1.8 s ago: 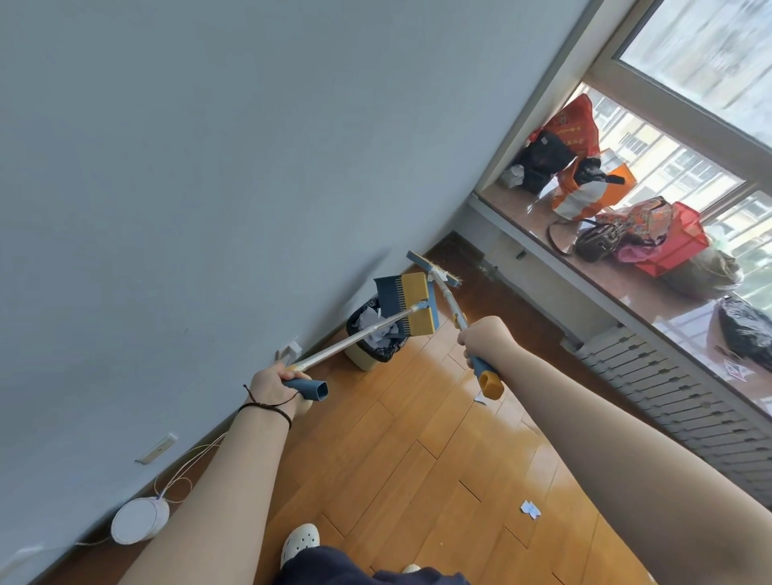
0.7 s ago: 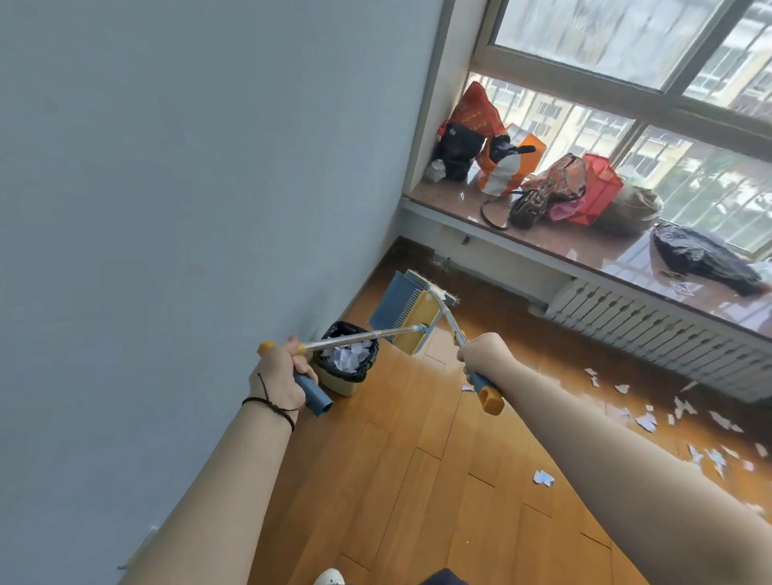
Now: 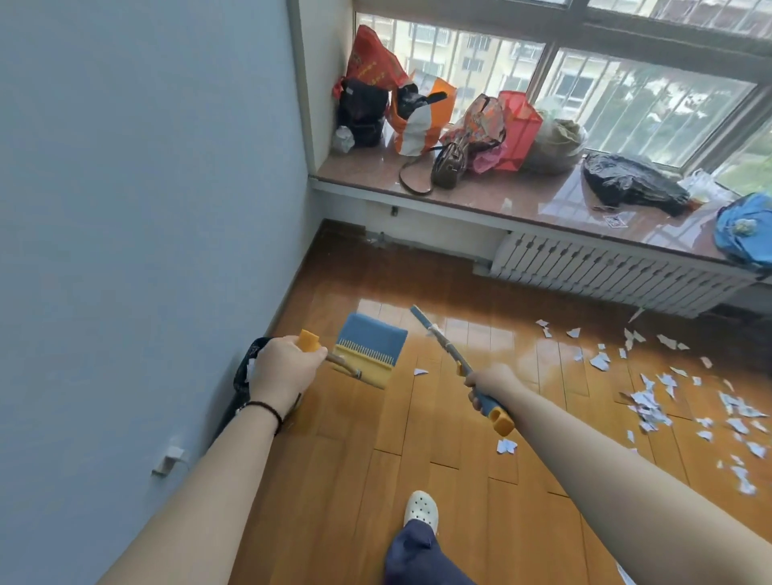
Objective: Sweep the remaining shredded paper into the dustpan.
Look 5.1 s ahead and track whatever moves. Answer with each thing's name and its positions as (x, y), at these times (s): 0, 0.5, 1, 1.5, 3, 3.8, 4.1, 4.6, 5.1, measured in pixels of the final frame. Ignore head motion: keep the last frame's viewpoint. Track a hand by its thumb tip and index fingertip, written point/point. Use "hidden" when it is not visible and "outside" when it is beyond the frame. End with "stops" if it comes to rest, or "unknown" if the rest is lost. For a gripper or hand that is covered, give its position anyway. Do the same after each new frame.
blue and yellow long-handled dustpan: (368, 350) (429, 336) (434, 320) (461, 315) (539, 362) (634, 350) (644, 317) (642, 279) (648, 262)
broom with blue and yellow handle: (456, 356) (485, 334) (469, 335) (505, 327) (573, 389) (679, 367) (686, 331) (693, 297) (692, 276)
left hand: (320, 349)/(306, 368) (407, 328)/(401, 331) (412, 310)/(407, 313) (441, 311)/(433, 311) (520, 342)/(512, 341) (599, 328)/(590, 330) (612, 300)/(606, 302) (620, 262)/(613, 263) (628, 251)/(626, 251)
right hand: (469, 385)/(470, 388) (498, 351)/(498, 353) (478, 351)/(480, 355) (515, 348)/(514, 354) (569, 403)/(568, 406) (692, 387)/(683, 391) (697, 351)/(688, 354) (700, 311)/(694, 315) (696, 284)/(693, 290)

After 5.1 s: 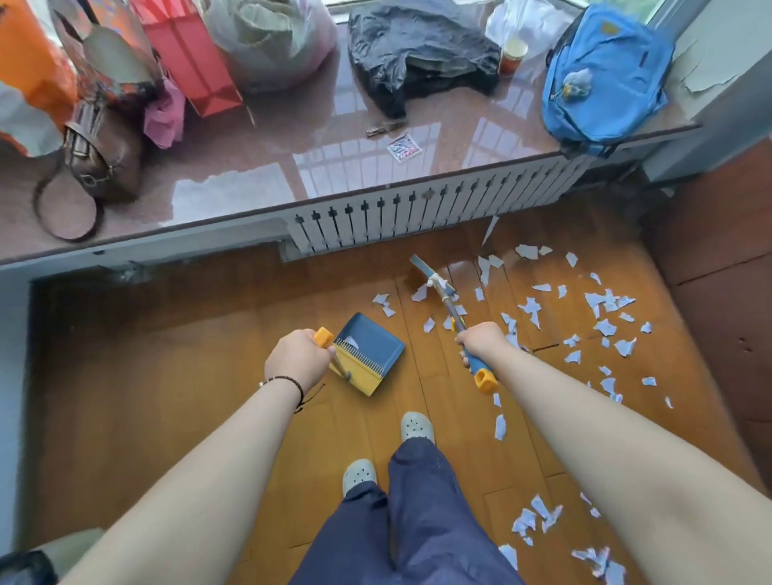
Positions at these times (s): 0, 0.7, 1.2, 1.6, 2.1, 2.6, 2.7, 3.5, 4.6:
blue and yellow long-handled dustpan: (365, 353) (392, 332) (416, 324) (447, 319) (453, 320) (447, 325) (448, 326) (494, 301) (563, 257)
broom with blue and yellow handle: (456, 320) (445, 331) (512, 309) (493, 332) (513, 312) (497, 339) (494, 343) (560, 300) (617, 263)
left hand: (330, 344)/(319, 358) (362, 311)/(351, 321) (385, 315)/(374, 324) (422, 307)/(413, 312) (429, 302)/(419, 305) (424, 306)/(412, 311) (424, 307)/(413, 312) (469, 282)/(458, 291) (542, 243)/(535, 250)
right hand: (458, 342)/(461, 343) (470, 348)/(470, 354) (529, 339)/(528, 341) (505, 352)/(499, 355) (536, 339)/(534, 342) (510, 357)/(512, 362) (512, 367)/(514, 371) (570, 329)/(567, 333) (635, 280)/(632, 285)

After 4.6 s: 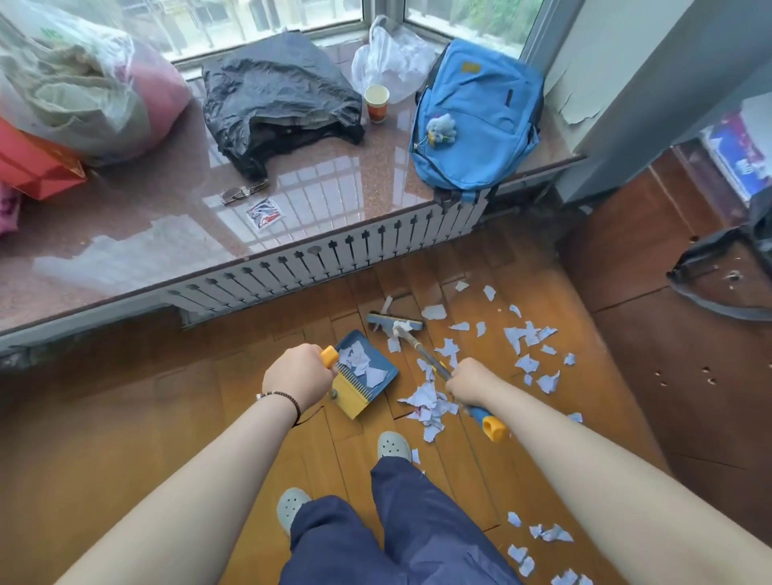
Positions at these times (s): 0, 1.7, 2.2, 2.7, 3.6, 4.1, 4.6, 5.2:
blue and yellow long-handled dustpan: (359, 375) (326, 408) (327, 418) (326, 423) (392, 370) (400, 360) (389, 384) (378, 396)
broom with blue and yellow handle: (437, 365) hidden (393, 394) (384, 414) (508, 333) (487, 345) (484, 405) (462, 415)
left hand: (335, 361)/(323, 373) (287, 410)/(277, 422) (285, 415)/(272, 428) (282, 427)/(270, 441) (363, 368)/(350, 375) (360, 358)/(352, 369) (340, 373)/(330, 384) (351, 378)/(339, 387)

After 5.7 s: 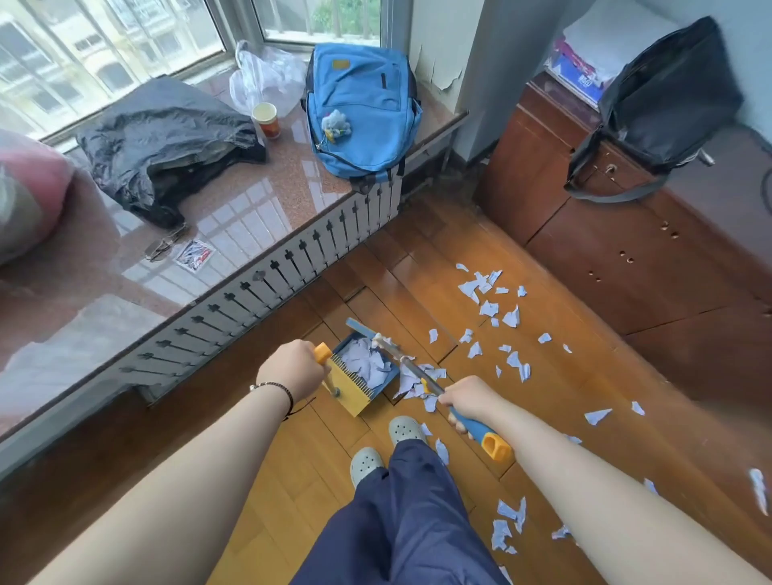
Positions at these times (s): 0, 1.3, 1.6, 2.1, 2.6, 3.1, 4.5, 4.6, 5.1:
blue and yellow long-handled dustpan: (358, 373) (344, 395) (342, 399) (351, 409) (403, 427) (412, 437) (415, 547) (409, 560) outside
broom with blue and yellow handle: (423, 378) (428, 373) (398, 411) (445, 397) (465, 451) (487, 448) (477, 537) (483, 550) (494, 582)
left hand: (329, 361)/(317, 371) (313, 387)/(301, 391) (313, 389)/(301, 395) (320, 405)/(308, 413) (370, 425)/(359, 431) (371, 433)/(359, 439) (366, 568)/(357, 581) (362, 578)/outside outside
right hand: (444, 402)/(449, 397) (442, 397)/(445, 396) (410, 438)/(418, 442) (466, 432)/(464, 435) (477, 479)/(476, 483) (513, 471)/(511, 478) (500, 571)/(500, 572) (509, 578)/outside outside

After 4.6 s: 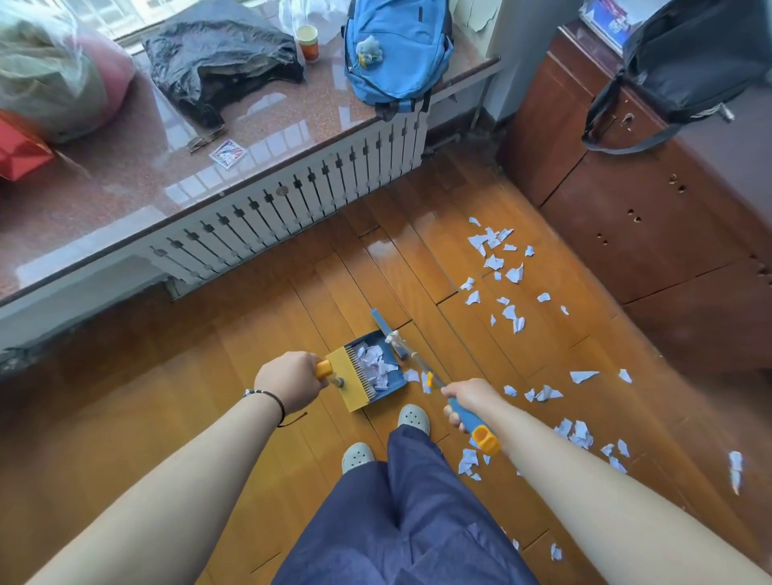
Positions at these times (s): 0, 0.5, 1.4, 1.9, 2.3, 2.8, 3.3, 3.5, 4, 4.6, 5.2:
blue and yellow long-handled dustpan: (365, 370) (339, 411) (337, 419) (363, 393) (436, 317) (511, 249) (526, 234) (528, 234) (528, 233) (512, 231) (492, 226)
broom with blue and yellow handle: (428, 373) (437, 419) (406, 433) (417, 394) (487, 328) (572, 248) (555, 240) (579, 225) (565, 243) (577, 198) (525, 226)
left hand: (324, 374)/(316, 379) (300, 407)/(286, 414) (301, 420)/(290, 424) (327, 376)/(312, 387) (393, 316)/(378, 327) (470, 242)/(465, 250) (497, 220)/(493, 225) (493, 219)/(488, 224) (496, 221)/(490, 226) (469, 225)/(460, 234) (459, 223)/(456, 228)
right hand: (446, 395)/(446, 402) (430, 442)/(437, 448) (410, 455)/(411, 460) (431, 421)/(432, 430) (497, 355)/(499, 360) (582, 269)/(582, 274) (571, 253)/(568, 260) (598, 243)/(589, 250) (576, 255)/(575, 263) (585, 213)/(585, 219) (532, 234)/(534, 236)

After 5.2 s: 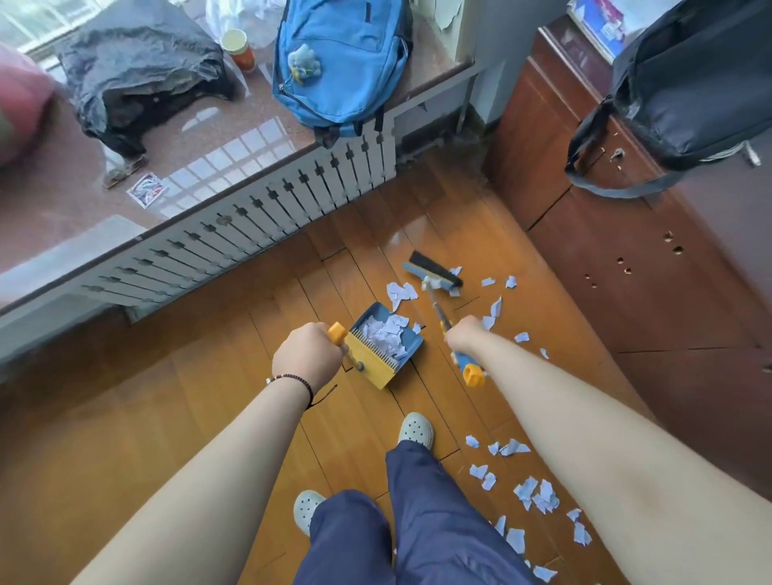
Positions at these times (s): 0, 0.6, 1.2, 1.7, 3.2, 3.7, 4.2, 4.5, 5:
blue and yellow long-handled dustpan: (381, 345) (387, 364) (375, 378) (361, 385) (372, 388) (331, 408) (319, 395) (334, 392) (410, 372)
broom with blue and yellow handle: (445, 323) (474, 387) (433, 386) (422, 401) (448, 382) (437, 379) (394, 404) (421, 393) (517, 354)
left hand: (340, 340)/(330, 352) (334, 356)/(320, 369) (333, 368)/(320, 379) (319, 372)/(303, 384) (292, 378)/(276, 387) (240, 405)/(223, 416) (273, 390)/(261, 403) (294, 379)/(277, 392) (366, 362)/(348, 373)
right hand: (450, 337)/(457, 335) (494, 413)/(498, 420) (442, 403)/(447, 399) (437, 433)/(437, 438) (448, 404)/(451, 404) (437, 402)/(443, 405) (402, 432)/(406, 433) (440, 416)/(444, 417) (525, 381)/(524, 385)

